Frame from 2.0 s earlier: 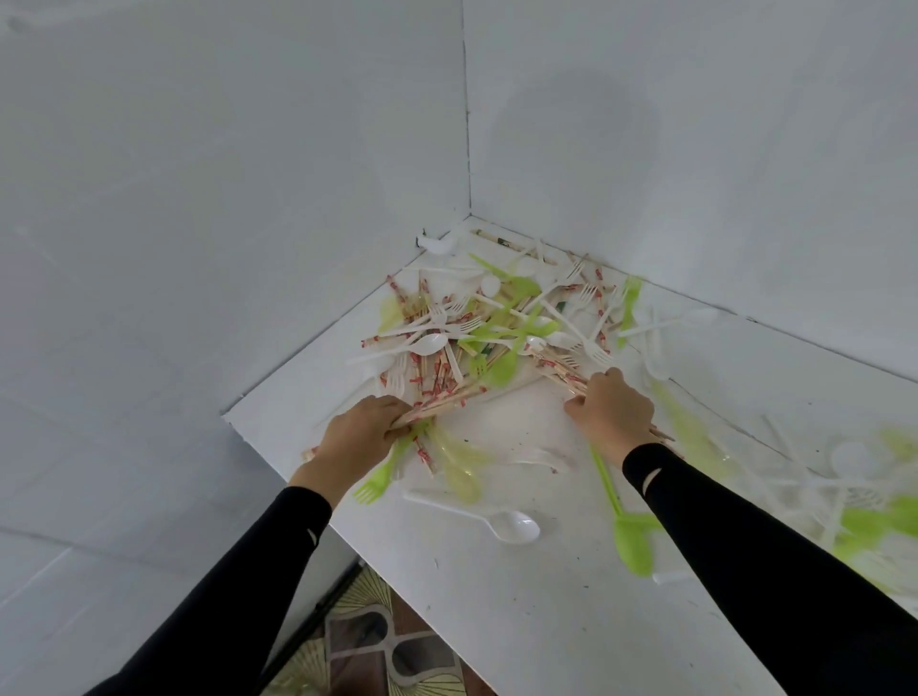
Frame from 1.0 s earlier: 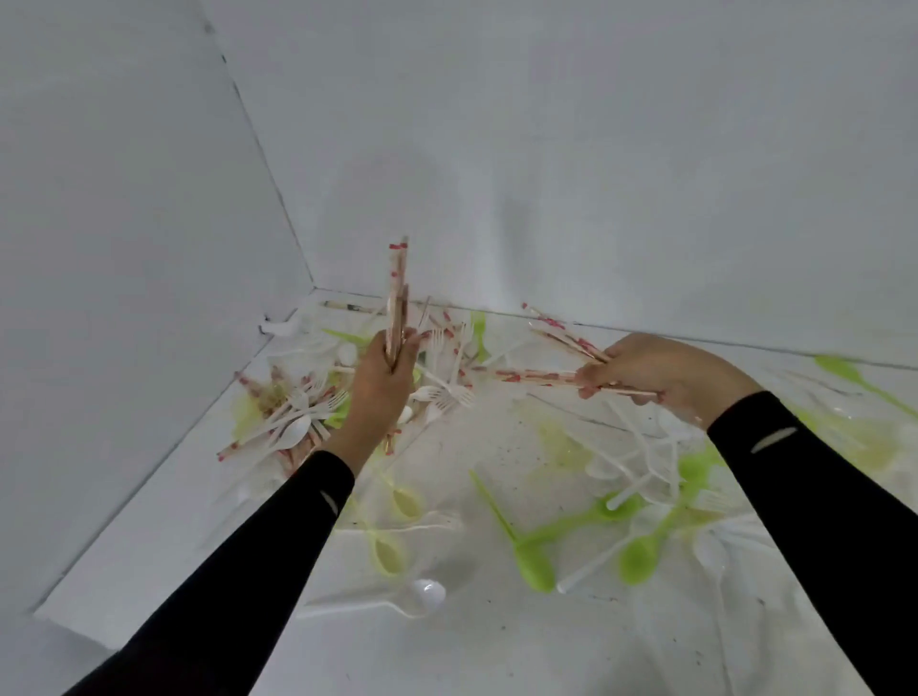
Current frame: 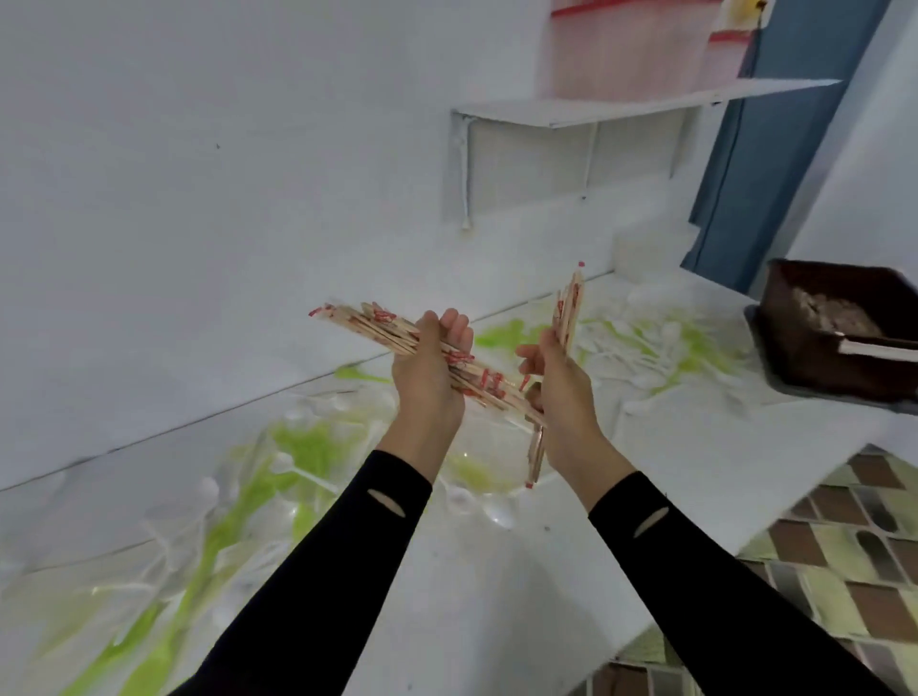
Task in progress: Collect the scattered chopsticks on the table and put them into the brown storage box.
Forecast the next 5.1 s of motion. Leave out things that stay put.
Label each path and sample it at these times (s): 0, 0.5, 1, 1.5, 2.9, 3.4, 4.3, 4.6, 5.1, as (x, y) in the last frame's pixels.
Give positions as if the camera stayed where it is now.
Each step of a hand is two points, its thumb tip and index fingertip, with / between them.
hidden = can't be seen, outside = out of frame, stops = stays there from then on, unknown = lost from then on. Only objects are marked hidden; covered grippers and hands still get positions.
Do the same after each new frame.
bundle of wrapped chopsticks: (426, 354) (642, 331) (779, 316) (834, 244) (826, 307) (849, 305) hidden hidden hidden
bundle of wrapped chopsticks: (556, 366) (867, 334) outside outside (862, 319) (880, 300) hidden hidden hidden
left hand: (441, 316)/(447, 319) (667, 318)/(674, 313) (824, 311)/(828, 312) (870, 253)/(845, 241) (829, 321)/(813, 283) (851, 275)/(863, 260) (260, 590)/(292, 567) outside outside
right hand: (546, 330)/(515, 354) (879, 296)/(843, 327) outside/(884, 302) outside (867, 323)/(864, 319) (871, 300)/(861, 299) (353, 542)/(334, 547) (105, 660)/(83, 680) outside

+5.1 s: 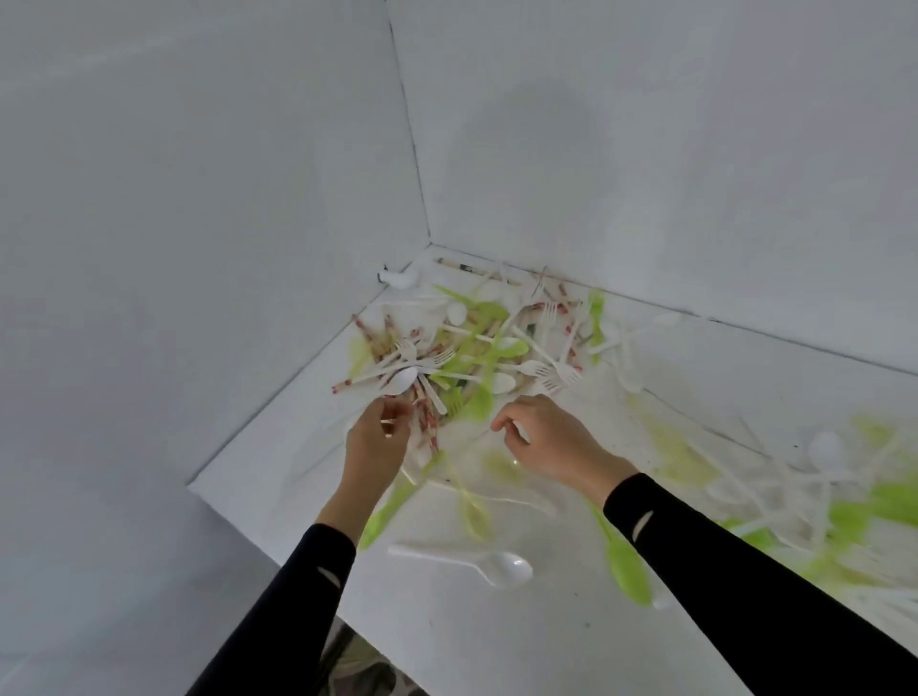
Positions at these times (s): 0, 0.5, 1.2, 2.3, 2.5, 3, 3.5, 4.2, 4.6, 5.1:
bundle of red-printed chopsticks: hidden hidden (500, 281) (554, 317) (550, 274) (534, 280) (570, 303) (539, 263) (479, 290) (426, 273)
bundle of red-printed chopsticks: hidden hidden (553, 302) (657, 352) (653, 331) (616, 360) (672, 339) (641, 265) (604, 328) (556, 298)
left hand: (406, 416)/(410, 411) (471, 307)/(476, 317) (481, 281)/(483, 281) (554, 317)/(543, 321) (535, 277)/(530, 287) (534, 293)/(519, 303) (578, 314)/(549, 324) (531, 277)/(527, 283) (491, 300)/(501, 299) (445, 294)/(450, 299)
right hand: (507, 423)/(493, 424) (547, 345)/(523, 335) (560, 303)/(566, 305) (659, 352)/(645, 366) (656, 340)/(654, 351) (577, 369)/(573, 364) (648, 356)/(635, 341) (631, 276)/(612, 271) (588, 318)/(586, 332) (554, 310)/(542, 309)

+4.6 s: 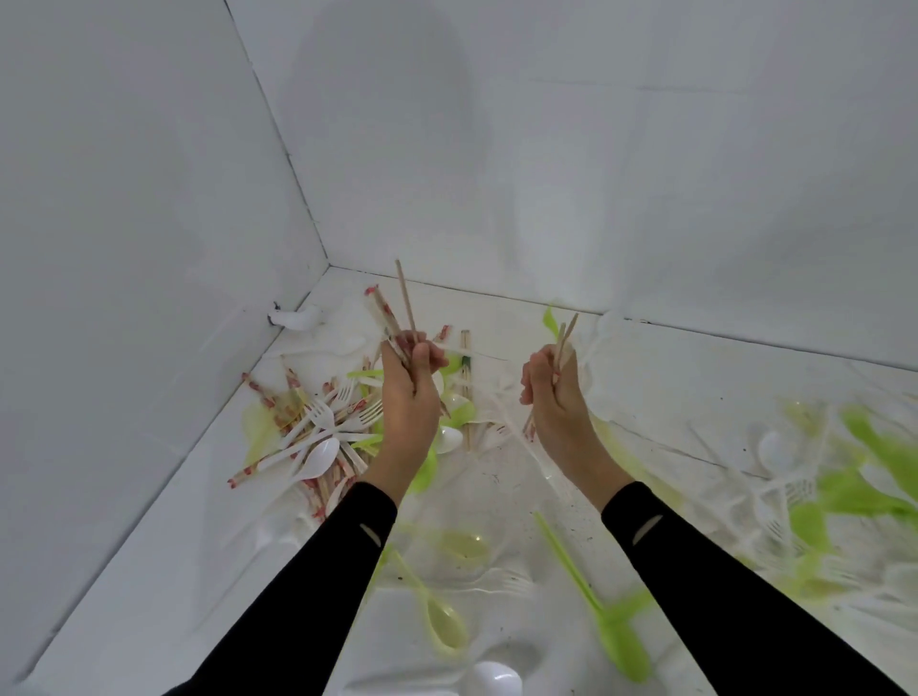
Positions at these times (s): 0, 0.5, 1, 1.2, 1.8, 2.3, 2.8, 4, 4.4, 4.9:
bundle of red-printed chopsticks: (402, 337) (329, 327) (275, 389) (265, 394) (325, 365) (225, 336) (297, 370) (316, 396) (355, 385) (387, 378)
bundle of red-printed chopsticks: (554, 366) (493, 334) (345, 444) (328, 452) (460, 396) (503, 379) (365, 381) (384, 428) (439, 418) (476, 409)
left hand: (418, 347)/(430, 344) (359, 350)/(366, 355) (289, 422)/(276, 437) (291, 422)/(265, 435) (335, 388)/(330, 401) (238, 332)/(252, 339) (321, 386)/(311, 405) (338, 405)/(327, 423) (385, 405)/(358, 415) (410, 403)/(378, 403)
right hand: (535, 357)/(534, 373) (494, 350)/(480, 349) (367, 424)/(347, 412) (350, 428)/(319, 408) (485, 401)/(464, 394) (513, 385)/(517, 402) (370, 398)/(377, 422) (374, 441)/(398, 445) (429, 422)/(420, 423) (480, 417)/(456, 421)

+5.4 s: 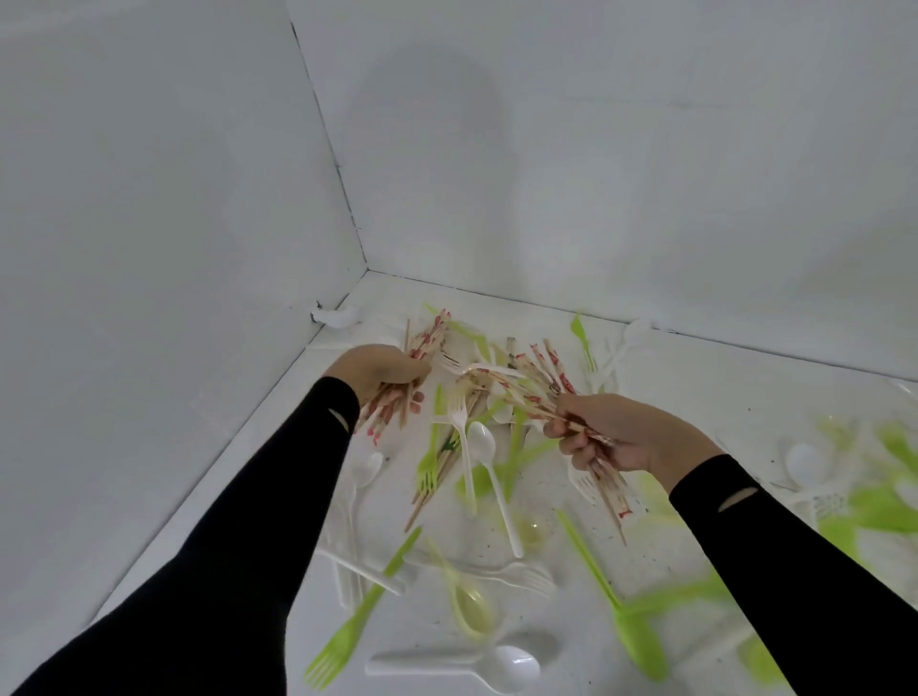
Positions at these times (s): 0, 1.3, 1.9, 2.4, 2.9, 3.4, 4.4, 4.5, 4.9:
bundle of red-printed chopsticks: (410, 370) outside outside outside hidden hidden hidden hidden hidden
bundle of red-printed chopsticks: (574, 423) outside hidden hidden hidden hidden hidden hidden hidden
left hand: (422, 373)/(414, 386) outside outside unknown
right hand: (547, 410)/(543, 415) outside unknown

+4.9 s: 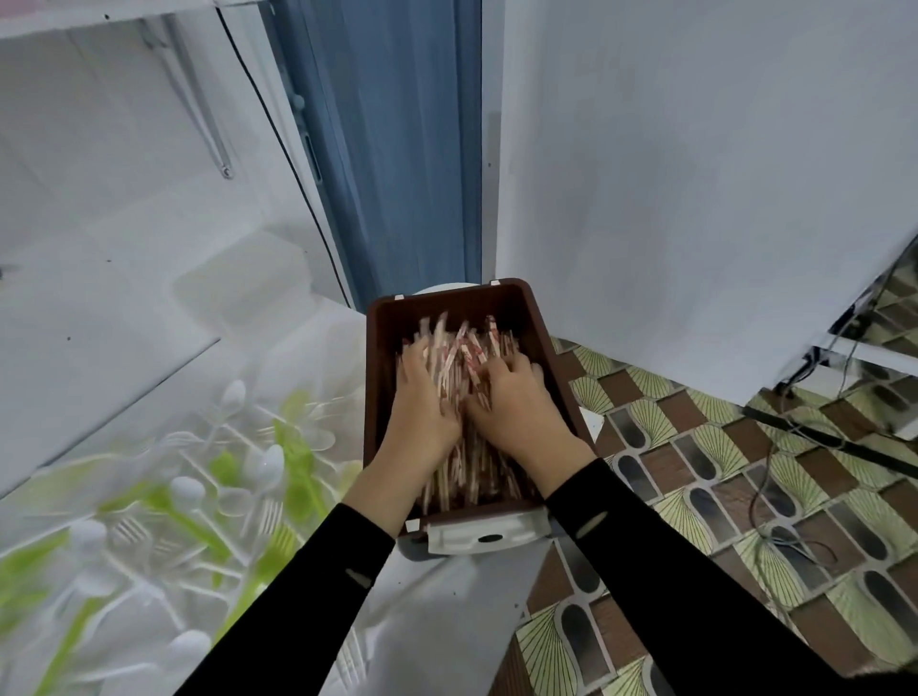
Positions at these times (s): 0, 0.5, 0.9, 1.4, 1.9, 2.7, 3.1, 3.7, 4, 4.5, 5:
bundle of red-printed chopsticks: (445, 395) (443, 404) (446, 404) (444, 409) (438, 414) hidden hidden hidden hidden hidden hidden
bundle of red-printed chopsticks: (488, 395) (483, 404) (485, 403) (485, 408) (479, 411) hidden hidden hidden hidden hidden hidden
left hand: (451, 399)/(424, 337) (449, 390)/(447, 373) (443, 371)/(441, 368) (438, 375)/(436, 348) (436, 402)/(434, 356) outside unknown
right hand: (466, 395)/(486, 368) (477, 390)/(491, 369) (487, 386)/(488, 368) (464, 385)/(454, 359) (468, 380)/(478, 357) outside unknown

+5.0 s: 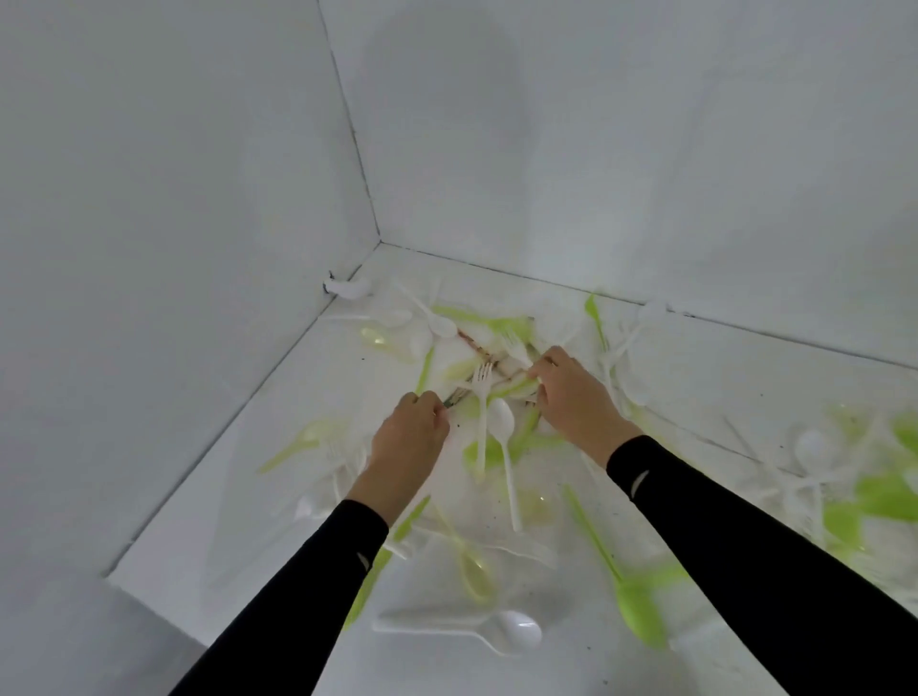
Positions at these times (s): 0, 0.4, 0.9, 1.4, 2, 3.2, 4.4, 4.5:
wrapped chopstick pair: (456, 397) (484, 370) (476, 371) (479, 377) (447, 316) (506, 311) hidden hidden
small bunch of wrapped chopsticks: (534, 354) (561, 345) (588, 351) (626, 329) (516, 372) (619, 362) hidden hidden
left hand: (440, 407)/(435, 406) (476, 390)/(456, 371) (441, 413)/(448, 391) (465, 387)/(460, 378) (431, 338)/(428, 342) (513, 336)/(533, 336) unknown
right hand: (546, 383)/(531, 374) (586, 376)/(568, 364) (580, 379)/(563, 374) (655, 352)/(622, 337) (536, 384)/(559, 399) (647, 394)/(663, 404) unknown

